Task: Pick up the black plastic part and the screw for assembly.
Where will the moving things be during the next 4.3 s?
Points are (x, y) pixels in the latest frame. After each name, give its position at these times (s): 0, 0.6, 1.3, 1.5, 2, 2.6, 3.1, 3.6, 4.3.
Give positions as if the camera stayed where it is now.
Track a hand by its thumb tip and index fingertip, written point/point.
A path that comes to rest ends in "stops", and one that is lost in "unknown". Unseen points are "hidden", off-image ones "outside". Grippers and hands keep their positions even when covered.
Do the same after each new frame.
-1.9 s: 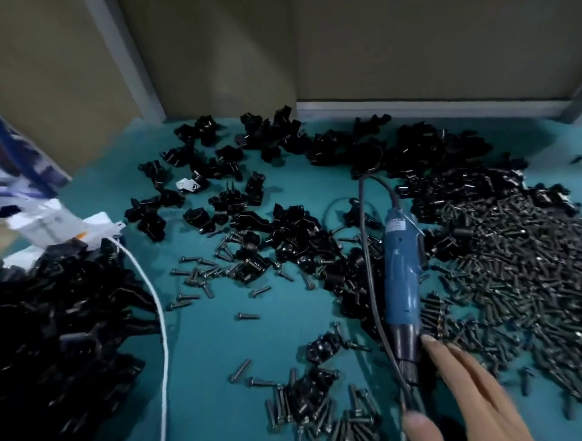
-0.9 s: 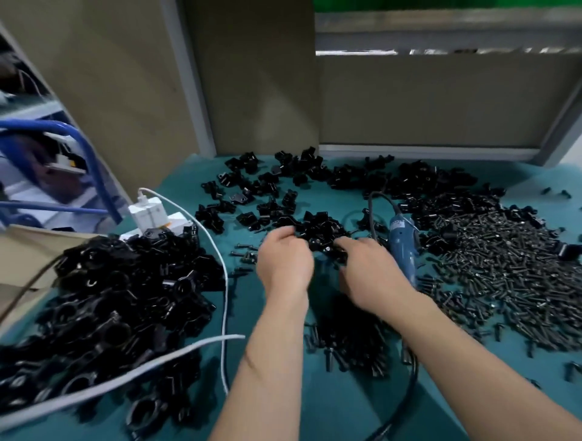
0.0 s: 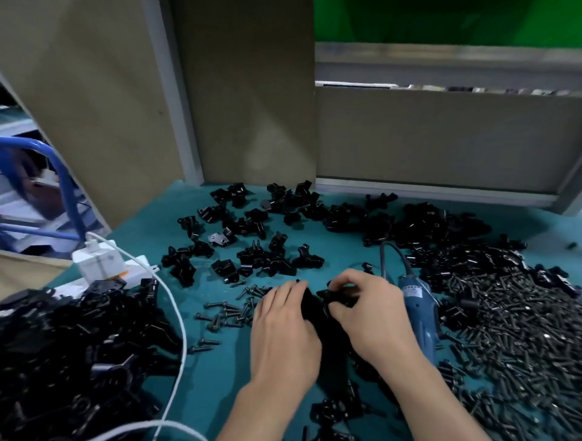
black plastic clamp body: (326, 298) (327, 284) (303, 290) (298, 287) (294, 292) (317, 288) (309, 295) (304, 301) (300, 297)
black plastic clamp cap: hidden hidden hidden hidden hidden (343, 271) (347, 257) (312, 287) (305, 285)
left hand: (303, 310)/(300, 268) (321, 304)/(327, 263) (309, 291)/(322, 273) (299, 285)/(315, 273) (316, 293)/(305, 290) (314, 280)/(339, 295) (315, 294)/(321, 290) (315, 320)/(317, 310) (309, 316)/(306, 285)
right hand: (332, 304)/(328, 295) (335, 289)/(340, 281) (365, 258)/(355, 228) (419, 254)/(426, 247) (415, 242)/(407, 243) (349, 274)/(338, 257) (358, 261)/(348, 242) (328, 292)/(308, 265) (321, 274)/(322, 249)

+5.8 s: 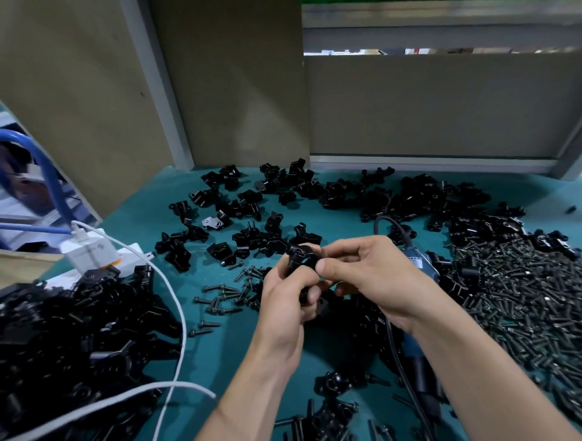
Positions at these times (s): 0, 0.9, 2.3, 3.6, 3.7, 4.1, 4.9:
black plastic clamp body: (303, 271) (303, 273) (301, 321) (299, 289) (309, 288) (327, 312) (324, 320)
black plastic clamp cap: (303, 257) (306, 262) (306, 316) (302, 283) (312, 281) (332, 305) (333, 313)
dark metal screw: hidden hidden hidden (352, 291) (357, 292) (349, 310) (343, 311)
left hand: (321, 278)/(327, 259) (304, 268)/(322, 256) (299, 309)/(308, 302) (293, 288)/(298, 273) (311, 284)/(317, 270) (344, 308)/(351, 298) (344, 325)/(359, 303)
right hand: (314, 270)/(310, 264) (319, 285)/(317, 273) (373, 355)/(362, 359) (352, 293)/(355, 295) (358, 293)/(362, 297) (356, 310)/(357, 309) (347, 304)/(358, 335)

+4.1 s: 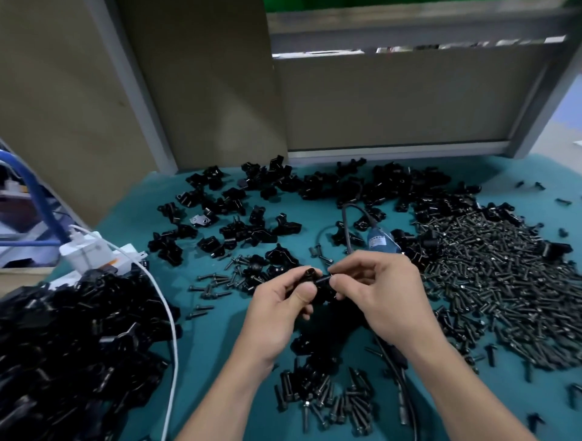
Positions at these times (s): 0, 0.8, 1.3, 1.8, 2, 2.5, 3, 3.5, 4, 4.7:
black plastic clamp body: (305, 283) (303, 290) (304, 290) (304, 293) (303, 292) (302, 290) (306, 297) (305, 298) (310, 303) (303, 301)
black plastic clamp cap: (309, 276) (310, 283) (311, 285) (311, 286) (311, 284) (309, 282) (311, 287) (309, 290) (312, 295) (305, 294)
left hand: (319, 277)/(325, 269) (321, 293)/(330, 272) (316, 294)/(324, 270) (320, 297)/(325, 271) (316, 293)/(324, 274) (323, 288)/(325, 270) (326, 299)/(328, 288) (323, 301)/(330, 291) (333, 310)/(333, 297) (322, 306)/(325, 299)
right hand: (330, 279)/(329, 277) (322, 275)/(333, 300) (327, 279)/(323, 292) (323, 275)/(333, 299) (329, 284)/(320, 281) (323, 277)/(318, 285) (320, 273)/(328, 299) (318, 285)/(322, 303) (318, 282)/(329, 309) (312, 286)/(328, 313)

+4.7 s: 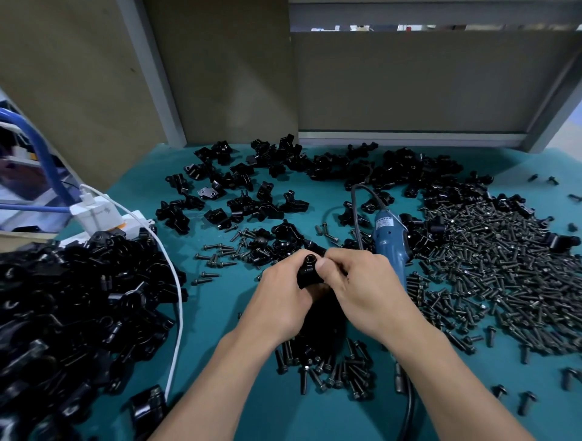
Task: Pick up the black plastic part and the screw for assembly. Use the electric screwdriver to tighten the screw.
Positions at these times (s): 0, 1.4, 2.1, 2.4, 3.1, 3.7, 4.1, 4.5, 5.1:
blue electric screwdriver: (391, 247) (391, 247) (391, 247) (391, 247) (391, 247) (397, 258) (417, 248) (437, 200) (417, 194)
black plastic clamp body: (307, 274) (317, 275) (312, 276) (316, 277) (317, 271) (306, 262) (303, 261) (307, 264) (307, 266)
black plastic clamp cap: (310, 266) (322, 268) (318, 269) (318, 269) (322, 263) (309, 254) stops
dark metal screw: hidden (329, 269) (323, 272) (325, 269) (317, 261) (311, 255) (307, 253) (313, 252) (313, 254)
left hand: (326, 279)/(330, 272) (337, 287)/(337, 281) (331, 295)/(332, 265) (330, 288)/(335, 278) (335, 281)/(337, 265) (320, 269)/(314, 255) (316, 266)/(308, 251) (319, 269)/(315, 258) (320, 270)/(315, 269)
right hand: (318, 259)/(332, 285) (329, 267)/(332, 276) (329, 273)/(327, 270) (330, 269)/(327, 273) (335, 254)/(337, 274) (374, 257)/(419, 264) (404, 232)/(406, 244) (415, 173)/(420, 171) (398, 175)/(408, 179)

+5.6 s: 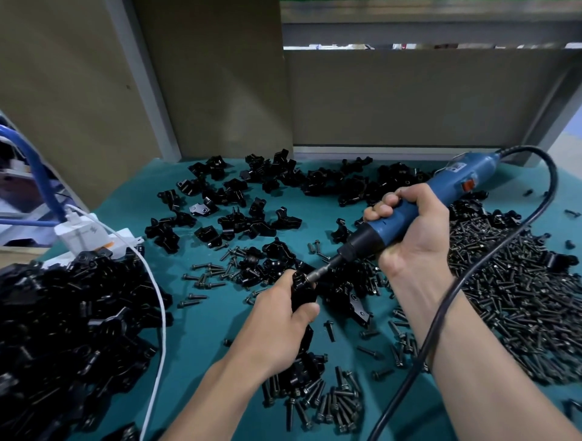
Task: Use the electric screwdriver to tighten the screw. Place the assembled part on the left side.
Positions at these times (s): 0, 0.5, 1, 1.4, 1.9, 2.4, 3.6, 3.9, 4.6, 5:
blue electric screwdriver: (406, 214) (403, 216) (397, 219) (397, 221) (397, 220) (418, 218) (383, 267) stops
black plastic clamp body: (302, 290) (298, 288) (294, 288) (295, 288) (295, 290) (276, 282) (289, 287) (296, 288) (290, 282) (281, 277)
black plastic clamp cap: (302, 282) (298, 280) (294, 279) (294, 280) (294, 281) (273, 276) (291, 281) (299, 282) (292, 276) (280, 271)
dark metal screw: (306, 279) (303, 280) (299, 282) (298, 281) (298, 281) (270, 277) hidden hidden hidden hidden
left hand: (313, 299)/(301, 284) (309, 296)/(312, 286) (302, 295)/(300, 280) (303, 295)/(299, 277) (306, 296)/(301, 278) (298, 293)/(289, 277) (309, 289)/(300, 273) (320, 298)/(311, 278) (308, 287)/(300, 273) (295, 278)/(285, 264)
right hand: (388, 192)/(401, 197) (384, 195)/(399, 199) (380, 200)/(396, 204) (380, 199)/(395, 203) (379, 197)/(394, 203) (410, 189)/(406, 193) (434, 292)/(412, 285) (430, 293)/(419, 294) (356, 269)/(353, 261) (348, 285)/(342, 281)

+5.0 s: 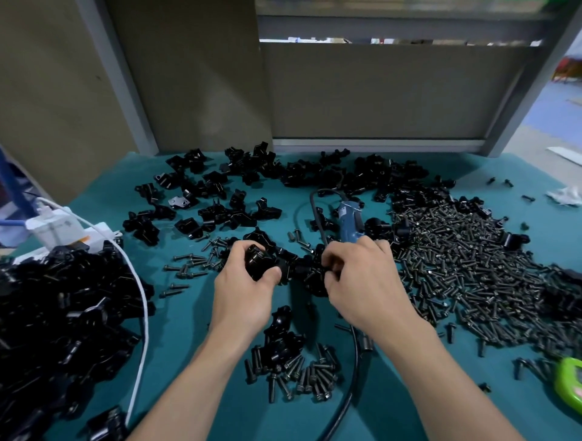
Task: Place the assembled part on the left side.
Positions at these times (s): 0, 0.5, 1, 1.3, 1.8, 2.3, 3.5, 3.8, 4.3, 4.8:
black plastic clamp body: (261, 264) (263, 265) (279, 271) (283, 271) (284, 271) (286, 277) (289, 276) stops
black plastic clamp cap: (260, 258) (262, 260) (279, 265) (282, 265) (284, 264) (287, 270) (291, 269) stops
dark metal screw: hidden hidden (305, 249) (312, 267) (309, 273) (306, 277) (306, 270) (305, 269) (311, 272) (309, 272)
left hand: (275, 264)/(265, 251) (279, 269)/(270, 253) (304, 278)/(295, 250) (305, 281)/(300, 260) (302, 285)/(301, 265) (303, 289)/(304, 269) (305, 291)/(308, 267) stops
right hand: (325, 268)/(320, 264) (312, 305)/(307, 302) (325, 258)/(310, 244) (312, 265)/(316, 267) (312, 264)/(314, 269) (311, 278)/(309, 281) (310, 267)/(320, 287) (311, 267)/(320, 291) (317, 271)/(322, 292) (313, 271)/(326, 294)

